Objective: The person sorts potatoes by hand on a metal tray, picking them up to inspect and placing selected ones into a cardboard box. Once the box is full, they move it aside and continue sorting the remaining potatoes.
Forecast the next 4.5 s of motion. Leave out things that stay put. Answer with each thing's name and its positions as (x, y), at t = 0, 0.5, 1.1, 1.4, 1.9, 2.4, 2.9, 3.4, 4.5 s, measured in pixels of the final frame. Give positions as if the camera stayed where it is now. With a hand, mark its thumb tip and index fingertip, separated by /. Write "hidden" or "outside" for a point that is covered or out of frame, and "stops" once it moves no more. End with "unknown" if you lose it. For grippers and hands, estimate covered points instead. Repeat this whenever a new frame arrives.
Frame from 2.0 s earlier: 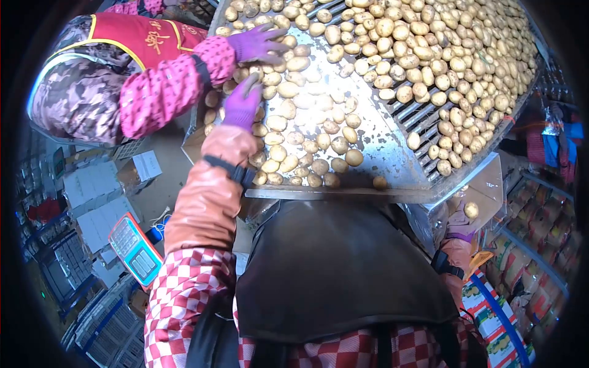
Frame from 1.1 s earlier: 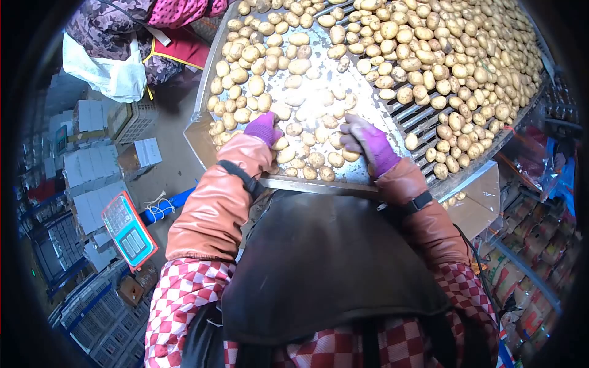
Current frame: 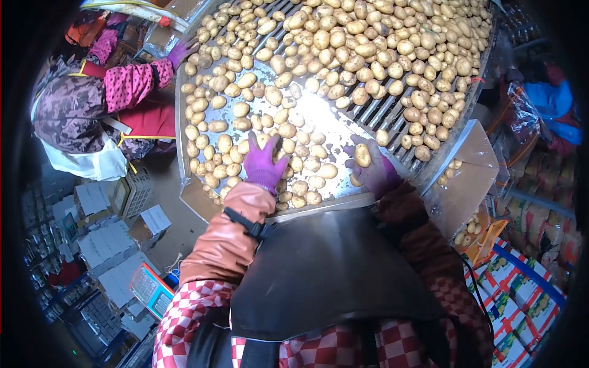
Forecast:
oval yellow potato: (363, 155) (367, 152) (429, 193) (436, 197) (448, 203) hidden hidden hidden hidden
oval yellow potato: hidden hidden (315, 151) (342, 150) hidden hidden hidden hidden hidden
left hand: (283, 153)/(274, 134) (279, 93)/(271, 80) (311, 159)/(319, 136) (340, 162)/(345, 136) (363, 176)/(364, 156) (251, 174)/(242, 151) (281, 200)/(274, 180) (240, 160)/(225, 148) (243, 194)/(237, 188)
right hand: (362, 148)/(352, 141) (373, 152)/(367, 135) (449, 190)/(440, 183) (486, 236)/(488, 230) (466, 198)/(455, 193) (403, 164)/(386, 155) (299, 181)/(302, 170) (284, 180)/(279, 152) (273, 73)/(271, 54)

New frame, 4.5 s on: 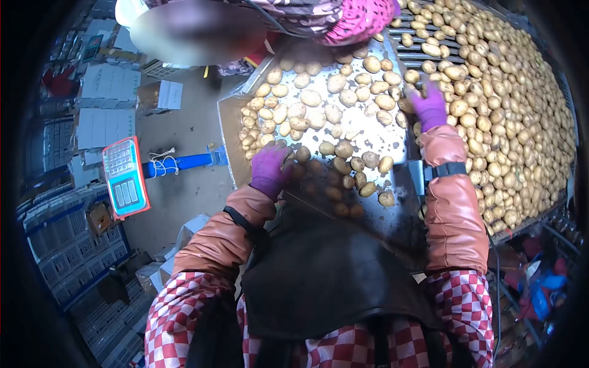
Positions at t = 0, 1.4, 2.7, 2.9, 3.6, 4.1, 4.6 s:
plastic-lined cardboard box of potatoes: (247, 133) (247, 133) (251, 141) (253, 143) (244, 143) (238, 146) (235, 141)
left hand: (293, 160)/(292, 150) (291, 187)/(289, 170) (244, 161)/(236, 155) (236, 160)/(232, 155) (232, 163)/(228, 162) (221, 165)/(216, 166) (262, 161)/(260, 146)
right hand: (408, 93)/(421, 78) (400, 200)/(404, 183) (236, 185)/(240, 168) (269, 210)/(279, 193) (293, 199)/(311, 182) (262, 176)/(276, 158) (278, 183)/(292, 166)

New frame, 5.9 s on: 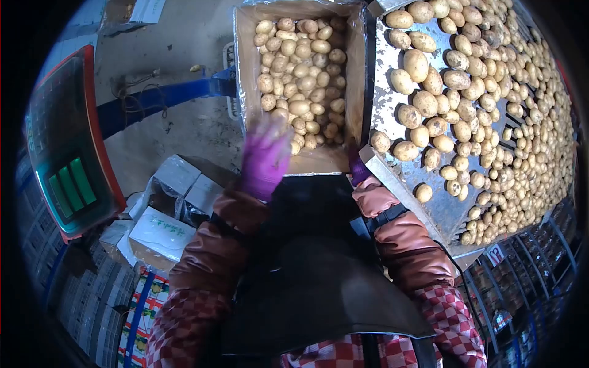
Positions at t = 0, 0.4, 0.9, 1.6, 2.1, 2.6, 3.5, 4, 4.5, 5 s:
plastic-lined cardboard box of potatoes: (300, 85) (293, 90) (299, 90) (318, 78) stops
left hand: (285, 147)/(280, 127) (240, 114)/(228, 119) (267, 129)/(258, 102) (283, 135)/(290, 114) (415, 113)/(399, 71) (422, 124)/(420, 87) (420, 136)/(422, 104) (402, 123)/(405, 93) (417, 136)/(417, 107) (408, 152)/(406, 124)
right hand: (345, 147)/(364, 129) (341, 149)/(360, 131) (347, 164)/(363, 147) (376, 221)/(384, 202) (429, 216)/(435, 201) (469, 210)/(476, 198) (468, 154)/(472, 132) (438, 127)/(434, 107) (462, 138)/(460, 98) (459, 186)/(466, 170)

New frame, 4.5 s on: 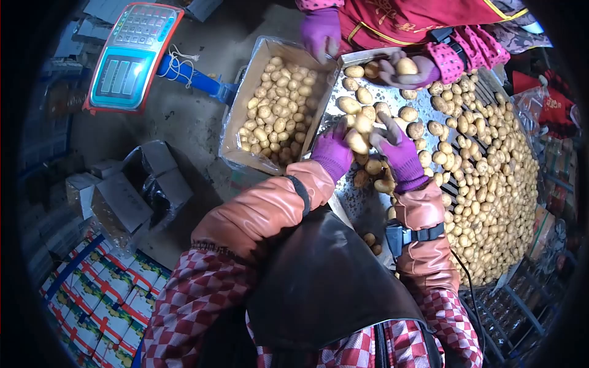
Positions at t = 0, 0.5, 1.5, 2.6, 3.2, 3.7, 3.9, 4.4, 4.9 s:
left hand: (351, 151)/(354, 130) (341, 159)/(343, 139) (269, 123)/(268, 110) (297, 70)/(296, 62) (369, 140)/(368, 119) (352, 130)/(349, 106) (401, 185)/(409, 175) (423, 225)/(431, 211) (423, 179)/(433, 172)
right hand: (375, 140)/(381, 120) (387, 204)/(394, 189) (386, 226)/(399, 212) (384, 233)/(402, 227) (386, 235)/(405, 227) (402, 261)/(414, 255) (406, 260)/(417, 256) (425, 254)/(419, 239) (446, 218)/(455, 210)

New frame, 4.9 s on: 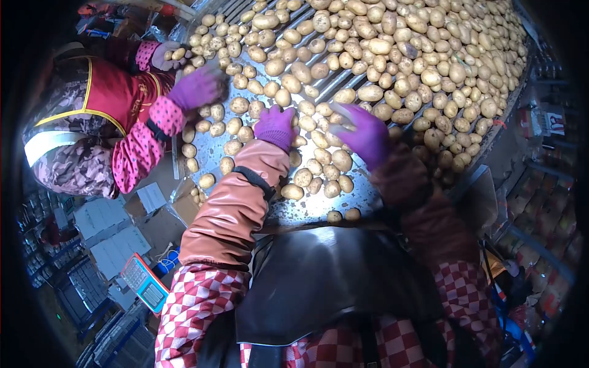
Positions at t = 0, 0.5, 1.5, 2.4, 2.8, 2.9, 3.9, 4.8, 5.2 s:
handful of small potatoes: hidden hidden hidden hidden hidden hidden (351, 216) (326, 219) (210, 234)
left hand: (295, 131)/(291, 114) (293, 129)/(284, 115) (201, 218)/(193, 208) (235, 210)/(223, 199) (251, 207)/(243, 197) (235, 214)/(225, 204) (327, 194)/(324, 168) (316, 223)/(315, 200) (212, 233)/(202, 223)
right hand: (335, 132)/(334, 109) (316, 126)/(315, 109) (291, 189)/(282, 171) (396, 211)/(405, 197) (394, 208)/(403, 192) (396, 210)/(405, 193) (354, 227)/(354, 200) (332, 229)/(327, 212) (223, 249)/(211, 228)

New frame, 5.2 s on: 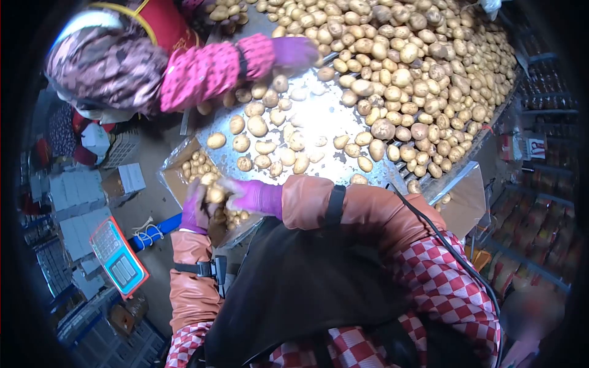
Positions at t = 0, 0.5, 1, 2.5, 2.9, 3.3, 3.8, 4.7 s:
handful of small potatoes: hidden hidden hidden (380, 146) (398, 138) (385, 144) (354, 140) hidden
left hand: (212, 196)/(204, 181) (302, 169)/(288, 136) (353, 171)/(361, 146) (384, 148)/(378, 142) (401, 114)/(407, 125) (395, 122)/(393, 135) (355, 114)/(363, 132) (282, 155)/(282, 141)
right hand: (233, 204)/(220, 182) (410, 139)/(433, 125) (414, 168)/(418, 151) (434, 150)/(439, 140) (422, 145)/(425, 126) (423, 142)/(430, 136) (414, 126)/(414, 117) (398, 136)/(400, 112)

